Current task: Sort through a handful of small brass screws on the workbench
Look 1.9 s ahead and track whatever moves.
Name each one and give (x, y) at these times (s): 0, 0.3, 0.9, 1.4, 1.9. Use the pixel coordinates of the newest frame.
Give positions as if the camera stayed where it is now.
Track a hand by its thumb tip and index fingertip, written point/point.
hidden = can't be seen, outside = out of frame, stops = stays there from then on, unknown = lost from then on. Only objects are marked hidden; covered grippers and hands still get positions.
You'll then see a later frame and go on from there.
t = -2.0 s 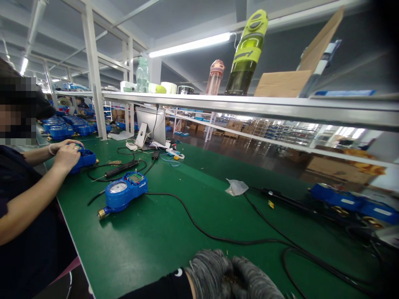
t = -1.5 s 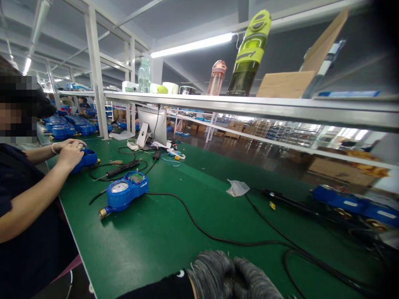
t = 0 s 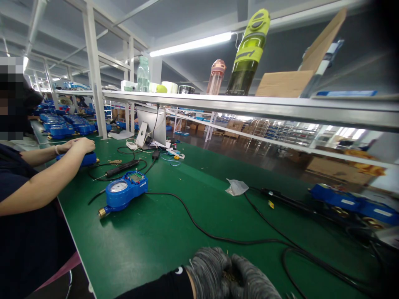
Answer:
pile of small brass screws: (229, 276) (230, 276) (231, 284) (231, 281) (236, 279)
left hand: (237, 292)/(233, 276) (235, 290)/(235, 281) outside/(221, 250) (229, 285)/(233, 271) (233, 277)/(235, 271)
right hand: (232, 282)/(228, 261) (234, 281)/(229, 260) outside/(243, 264) (231, 281)/(227, 262) (240, 274)/(236, 272)

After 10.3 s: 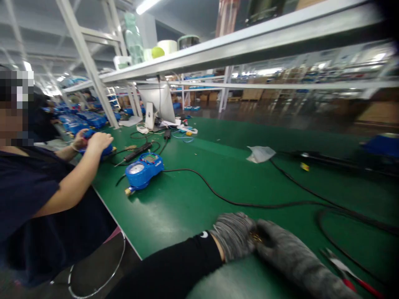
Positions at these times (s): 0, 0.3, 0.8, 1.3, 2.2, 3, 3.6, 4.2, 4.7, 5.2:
pile of small brass screws: (256, 239) (258, 238) (264, 243) (257, 239) stops
left hand: (259, 243)/(254, 234) (258, 239)/(259, 232) (264, 231)/(260, 220) (245, 245)/(252, 221) (260, 234)/(257, 225) (235, 246)/(246, 220) (248, 232)/(255, 220) (243, 242)/(247, 216) (258, 240)/(258, 228) (254, 233)/(251, 217)
right hand: (255, 238)/(251, 228) (260, 236)/(258, 234) (280, 234)/(272, 227) (273, 258)/(258, 221) (263, 234)/(262, 231) (294, 255)/(272, 222) (279, 232)/(260, 216) (281, 247)/(266, 220) (258, 238)/(254, 227) (272, 236)/(262, 222)

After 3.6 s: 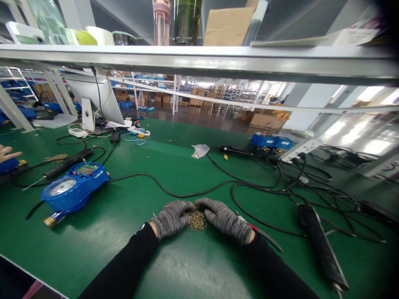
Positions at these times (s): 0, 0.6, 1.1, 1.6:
left hand: (190, 218)/(195, 206) (187, 228)/(190, 205) (197, 222)/(197, 212) (192, 218)/(192, 204)
right hand: (209, 210)/(198, 202) (211, 220)/(202, 203) (197, 220)/(195, 211) (205, 215)/(199, 206)

